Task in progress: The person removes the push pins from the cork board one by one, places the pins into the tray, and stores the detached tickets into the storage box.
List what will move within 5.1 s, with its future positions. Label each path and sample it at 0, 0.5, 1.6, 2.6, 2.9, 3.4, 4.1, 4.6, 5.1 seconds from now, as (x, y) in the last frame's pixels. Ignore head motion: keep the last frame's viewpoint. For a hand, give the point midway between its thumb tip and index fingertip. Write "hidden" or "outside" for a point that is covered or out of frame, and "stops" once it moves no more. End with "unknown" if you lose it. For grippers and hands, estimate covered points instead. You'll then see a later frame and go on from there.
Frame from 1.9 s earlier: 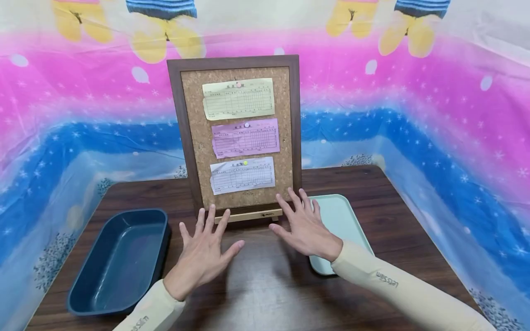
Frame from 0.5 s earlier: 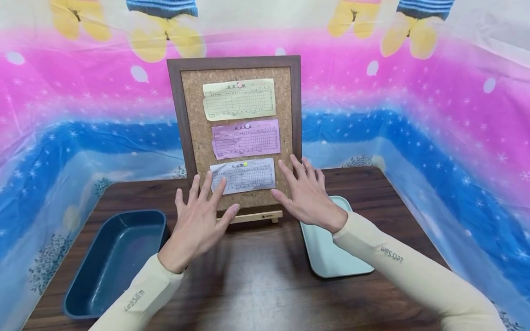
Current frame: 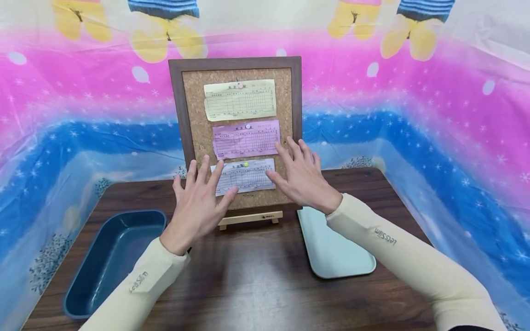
left hand: (227, 173) (220, 156) (205, 132) (201, 112) (202, 107) (206, 104) (205, 99) (206, 102) (206, 104)
right hand: (267, 158) (263, 148) (259, 126) (249, 104) (245, 96) (239, 91) stops

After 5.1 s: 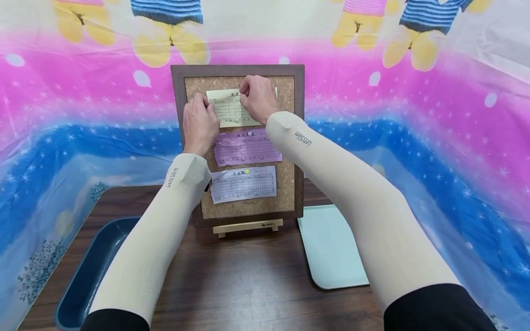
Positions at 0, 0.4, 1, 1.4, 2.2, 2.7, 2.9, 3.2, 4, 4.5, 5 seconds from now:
pale yellow ticket: (239, 109) (239, 109) (236, 103) (222, 100) (195, 102) (170, 108) (163, 113) (146, 117) (111, 151) (107, 191) (111, 217)
left hand: (208, 109) (208, 108) (204, 103) (187, 102) (159, 106) (133, 113) (125, 116) (107, 121) (65, 150) (64, 187) (72, 213)
right hand: (239, 98) (239, 100) (241, 102) (253, 102) (270, 107) (289, 122) (293, 122) (300, 128) (310, 147) (309, 159) (309, 174)

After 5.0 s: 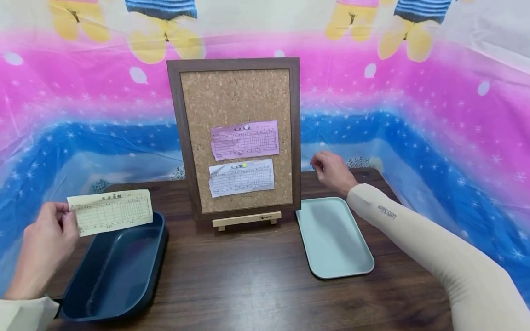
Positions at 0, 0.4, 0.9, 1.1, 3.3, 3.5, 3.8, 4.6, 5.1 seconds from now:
pale yellow ticket: (111, 212) (114, 221) (117, 234) (117, 240) (137, 254) (133, 248) (128, 240) stops
left hand: (73, 209) (77, 219) (87, 233) (88, 241) (136, 274) unknown
right hand: (306, 167) (307, 174) (309, 178) (308, 182) (306, 214) (308, 211) (308, 206) (298, 198) (287, 185)

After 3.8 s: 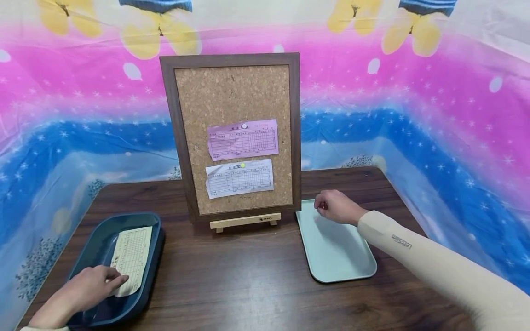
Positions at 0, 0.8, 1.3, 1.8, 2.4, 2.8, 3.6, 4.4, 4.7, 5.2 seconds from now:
right hand: (309, 207) (298, 200) (287, 187) (275, 177) (262, 161) (261, 160) (248, 135) (239, 129) stops

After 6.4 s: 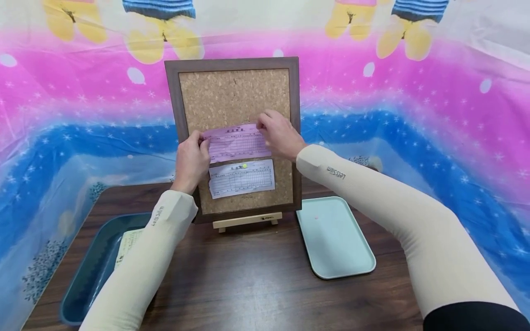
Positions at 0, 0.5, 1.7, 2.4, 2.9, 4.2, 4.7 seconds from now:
purple ticket: (236, 143) (228, 142) (215, 142) (201, 143) (178, 149) (130, 182) (116, 203)
left hand: (206, 141) (197, 140) (182, 142) (166, 144) (144, 148) (91, 181) (80, 202)
right hand: (255, 132) (263, 132) (284, 137) (291, 138) (294, 141) (304, 157) (307, 166)

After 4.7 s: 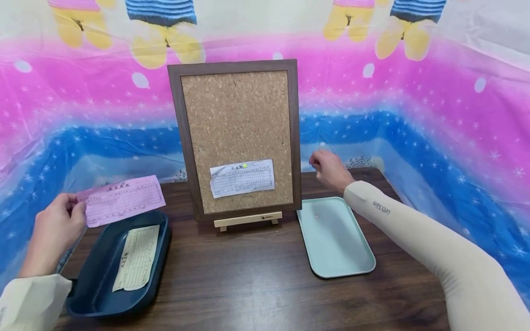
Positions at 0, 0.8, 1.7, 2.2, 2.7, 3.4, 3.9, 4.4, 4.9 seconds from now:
purple ticket: (121, 200) (112, 233) (134, 241) (142, 247) (144, 249) (147, 253) stops
left hand: (87, 200) (77, 228) (111, 253) (126, 268) unknown
right hand: (307, 166) (310, 185) (308, 203) (309, 210) (310, 211) (307, 199) (298, 194) (288, 188) (270, 182)

